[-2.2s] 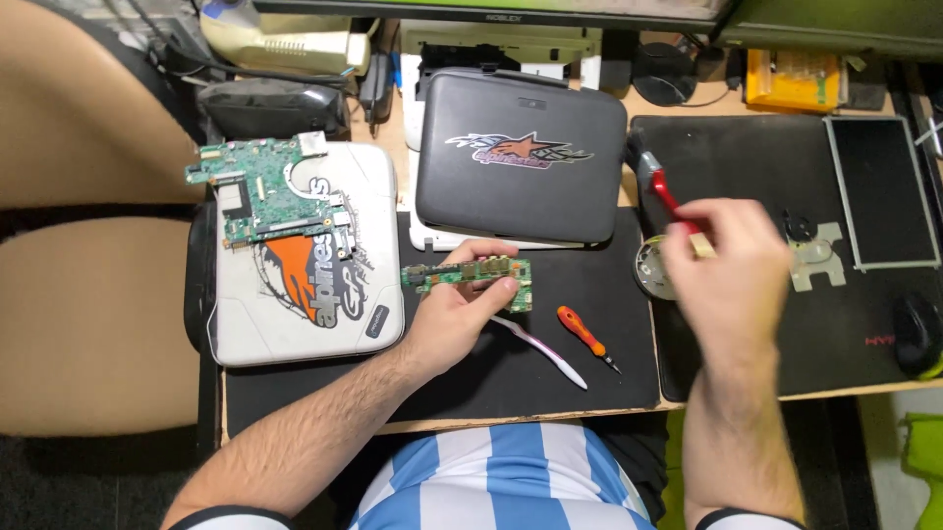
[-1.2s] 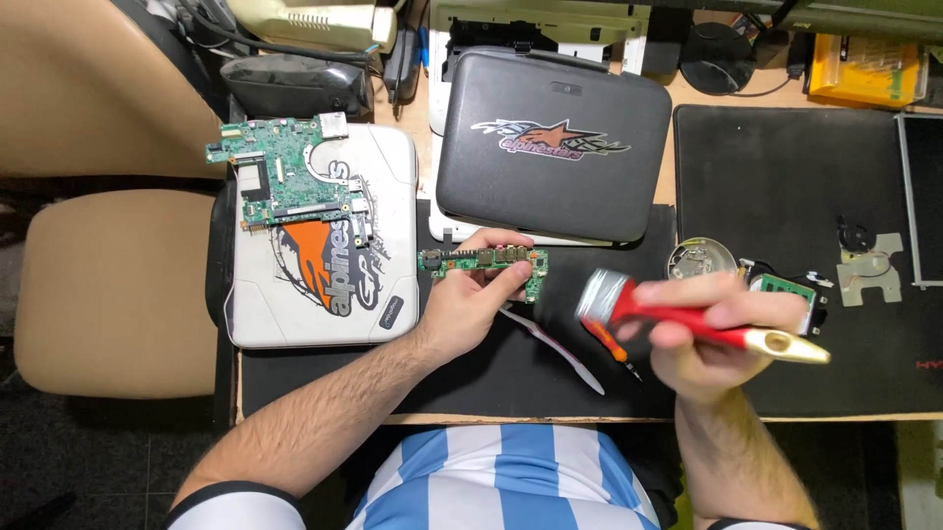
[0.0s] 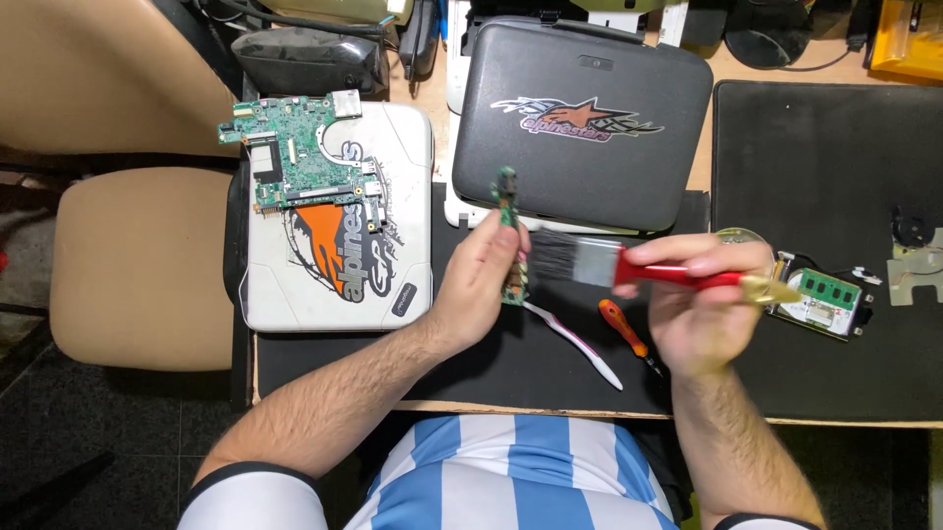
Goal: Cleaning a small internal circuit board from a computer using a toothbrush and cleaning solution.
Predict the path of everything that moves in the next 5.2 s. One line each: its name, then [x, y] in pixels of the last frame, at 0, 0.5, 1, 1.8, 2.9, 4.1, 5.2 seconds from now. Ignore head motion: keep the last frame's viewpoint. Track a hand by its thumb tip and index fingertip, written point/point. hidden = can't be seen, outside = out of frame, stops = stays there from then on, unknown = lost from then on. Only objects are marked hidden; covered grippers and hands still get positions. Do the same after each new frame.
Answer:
small green L-shaped circuit board: [511, 240] [511, 240] [512, 242] [487, 222] [500, 231] [516, 233] [518, 236]
red-handled paintbrush: [656, 271] [665, 282] [594, 233] [551, 250] stops
white and pink toothbrush: [570, 337] [570, 337] [570, 337] [590, 286] [561, 280] [589, 275] [588, 277]
left hand: [509, 229]/[524, 255] [511, 224]/[534, 240] [505, 229]/[535, 249] [490, 227]/[506, 231] [502, 234]/[522, 240] [540, 255]/[544, 228] [540, 261]/[540, 234]
right hand: [723, 288]/[698, 266] [739, 299]/[704, 280] [575, 241]/[577, 206] [585, 284]/[559, 262] [547, 281]/[535, 269] [578, 273]/[575, 253] [576, 274]/[565, 264]

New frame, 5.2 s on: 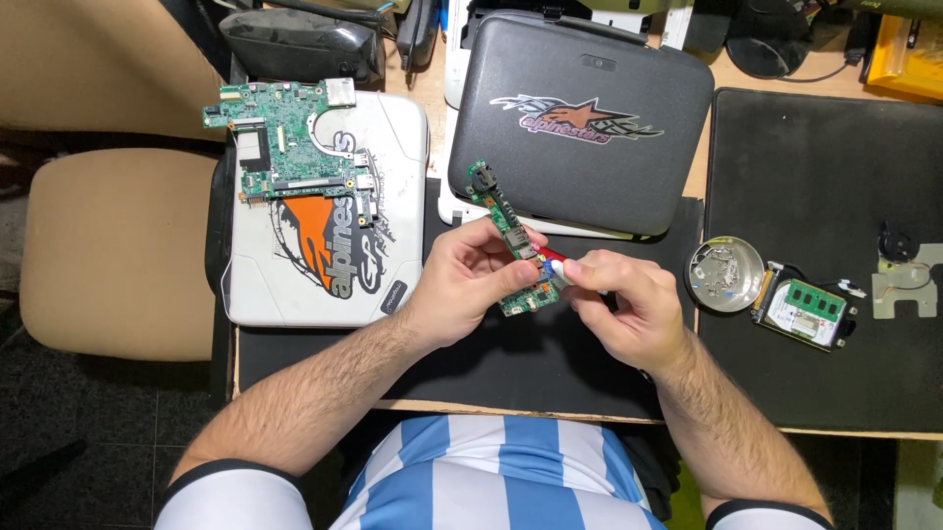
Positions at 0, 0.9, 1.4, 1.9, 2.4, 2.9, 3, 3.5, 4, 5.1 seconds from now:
small green L-shaped circuit board: [514, 238] [519, 262] [517, 227] [519, 232] [513, 226] [502, 222] [488, 206] [525, 242] [522, 241] [513, 222]
left hand: [536, 265]/[536, 237] [532, 255]/[538, 245] [537, 256]/[534, 229] [536, 258]/[533, 236] [541, 263]/[528, 248] [530, 246]/[513, 244] [515, 235]/[504, 222] [536, 260]/[541, 250] [532, 256]/[534, 249] [531, 248]/[519, 244]
right hand: [571, 280]/[561, 270] [565, 272]/[557, 265] [572, 270]/[566, 251] [567, 269]/[563, 252] [567, 270]/[558, 260] [568, 286]/[560, 276] [562, 288]/[555, 272] [571, 277]/[570, 254] [564, 275]/[559, 262] [568, 275]/[560, 261]

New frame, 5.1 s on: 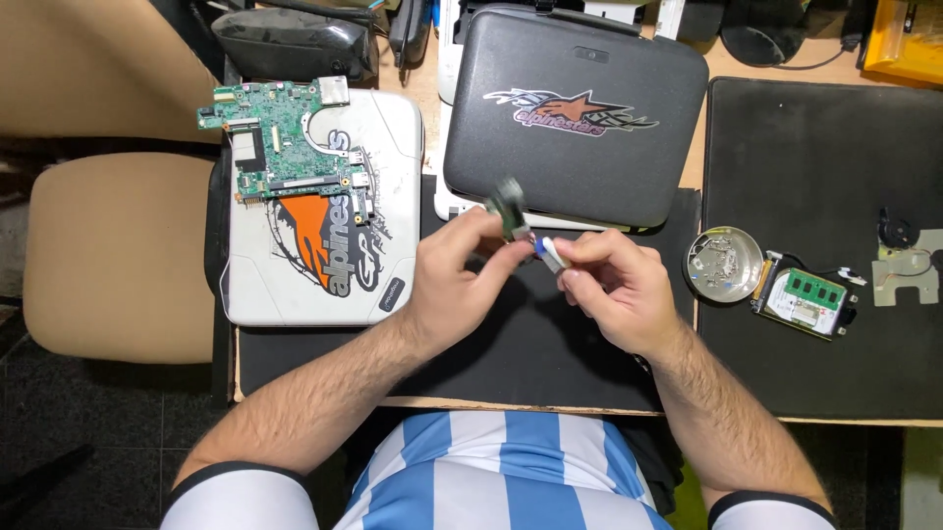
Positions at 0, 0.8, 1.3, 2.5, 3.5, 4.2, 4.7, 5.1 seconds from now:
small green L-shaped circuit board: [511, 213] [526, 246] [521, 243] [526, 254] [522, 251] [530, 244] [530, 250] [522, 241]
left hand: [530, 240]/[518, 236] [517, 229]/[537, 234] [515, 229]/[537, 230] [514, 230]/[529, 241] [514, 230]/[526, 239] [519, 235]/[532, 234] [522, 244]/[530, 236] [515, 237]/[524, 228]
right hand: [568, 266]/[560, 252] [556, 257]/[548, 248] [550, 253]/[534, 251] [556, 264]/[547, 257] [549, 265]/[529, 264] [569, 257]/[563, 245] [552, 263]/[547, 254] [565, 276]/[558, 265]

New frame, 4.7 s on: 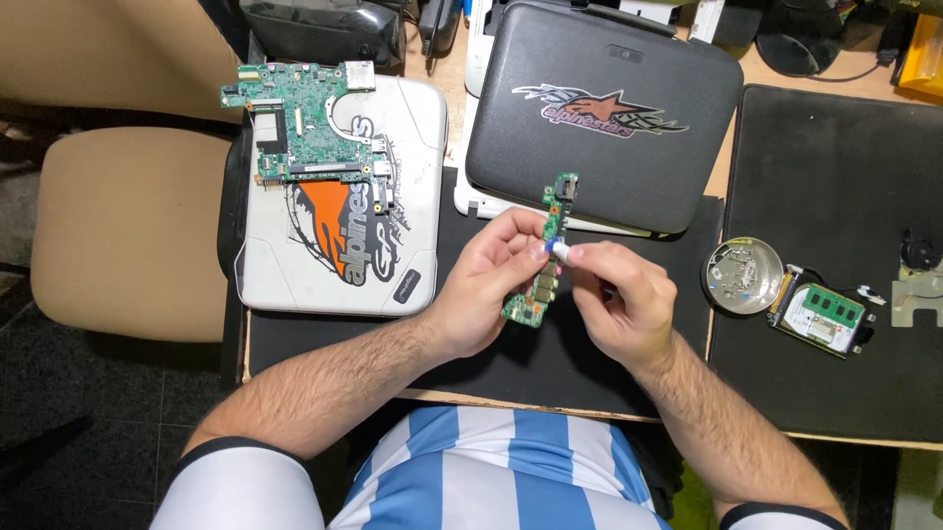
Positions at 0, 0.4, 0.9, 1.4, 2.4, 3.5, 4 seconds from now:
small green L-shaped circuit board: [548, 250] [540, 241] [556, 257] [556, 259] [537, 234] [528, 251] [589, 241]
white and pink toothbrush: [588, 268] [593, 294] [595, 269] [586, 266] [632, 266] [614, 313] [659, 324]
left hand: [541, 244]/[549, 236] [534, 236]/[543, 227] [552, 248]/[564, 242] [551, 249]/[560, 243] [530, 229]/[535, 221] [547, 278]/[598, 237] [583, 314]/[586, 286]
right hand: [571, 265]/[567, 255] [583, 278]/[577, 267] [587, 263]/[589, 248] [573, 257]/[576, 246] [630, 251]/[627, 230] [576, 302]/[608, 272] [600, 301]/[638, 302]

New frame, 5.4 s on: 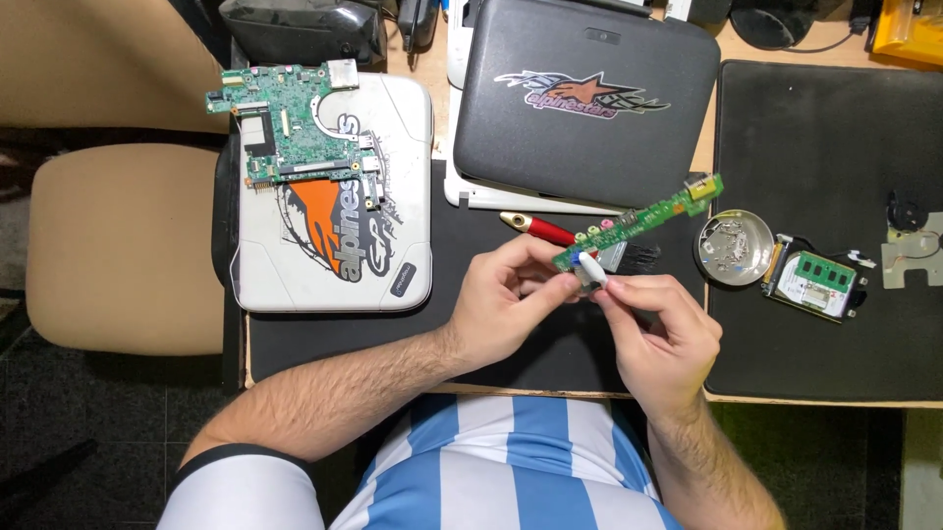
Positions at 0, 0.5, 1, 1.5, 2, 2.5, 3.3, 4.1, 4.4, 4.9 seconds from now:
small green L-shaped circuit board: [634, 225] [611, 205] [609, 205] [614, 213] [621, 224] [616, 217] [589, 186] [569, 159] [603, 191] [607, 192]
red-handled paintbrush: [573, 241] [573, 241] [573, 241] [573, 241] [573, 241] [573, 241] [573, 241] [768, 256] [694, 266] [716, 271]
white and pink toothbrush: [617, 296] [613, 293] [613, 291] [617, 291] [616, 294] [614, 295] [664, 267] [618, 250] stops
left hand: [574, 279]/[574, 261] [562, 262]/[562, 247] [561, 262]/[560, 246] [568, 270]/[568, 253] [574, 280]/[571, 260] [568, 274]/[566, 256] [546, 244]/[546, 224] [530, 229]/[529, 210] [548, 247]/[547, 228] [550, 246]/[552, 230]
right hand: [601, 285]/[609, 285] [596, 288]/[602, 288] [597, 285]/[600, 290] [596, 285]/[599, 287] [595, 286]/[598, 292] [593, 285]/[598, 293] [651, 258]/[655, 249] [755, 253]/[758, 230] [678, 262]/[675, 248] [696, 281]/[694, 257]

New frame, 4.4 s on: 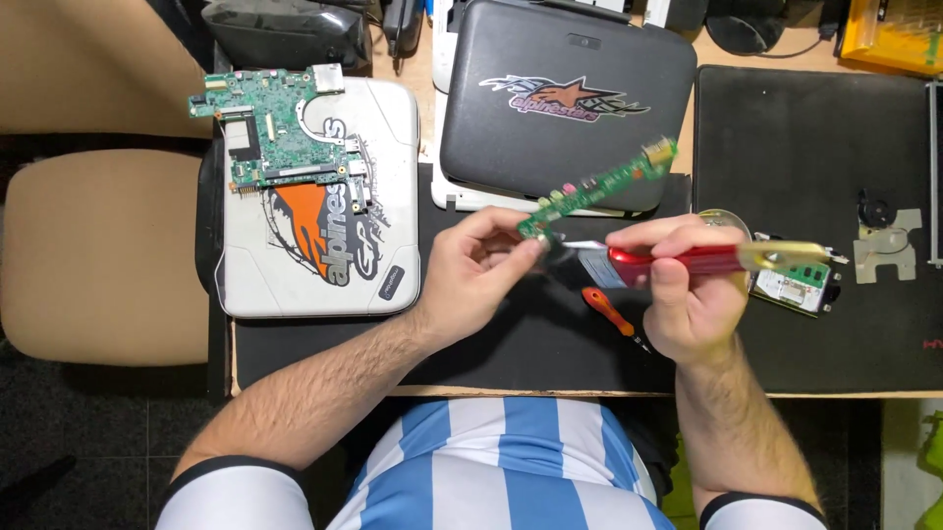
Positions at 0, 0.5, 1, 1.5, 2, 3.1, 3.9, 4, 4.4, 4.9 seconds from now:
small green L-shaped circuit board: [592, 191] [596, 192] [577, 176] [621, 282] [567, 273] [514, 246] [527, 258] stops
red-handled paintbrush: [682, 262] [704, 266] [707, 260] [742, 274] [683, 319] [603, 278] stops
white and pink toothbrush: [601, 247] [601, 247] [601, 247] [601, 247] [601, 247] [634, 225] [660, 204] [645, 208] [630, 200] [631, 200]
left hand: [540, 247]/[538, 228] [541, 247]/[543, 230] [533, 235]/[536, 218] [559, 261]/[574, 265] [539, 246]/[535, 193] [532, 230]/[534, 211] [552, 264]/[561, 248] [550, 264]/[566, 239] [556, 273]/[569, 249] [556, 274]/[574, 248]
right hand: [667, 259]/[663, 246] [686, 277]/[682, 254] [676, 242]/[675, 251] [730, 261]/[722, 275] [608, 301]/[659, 323] [635, 232]/[632, 220] [710, 160]/[718, 148] [694, 157]/[688, 155] [626, 188]/[638, 173] [624, 190]/[630, 173]

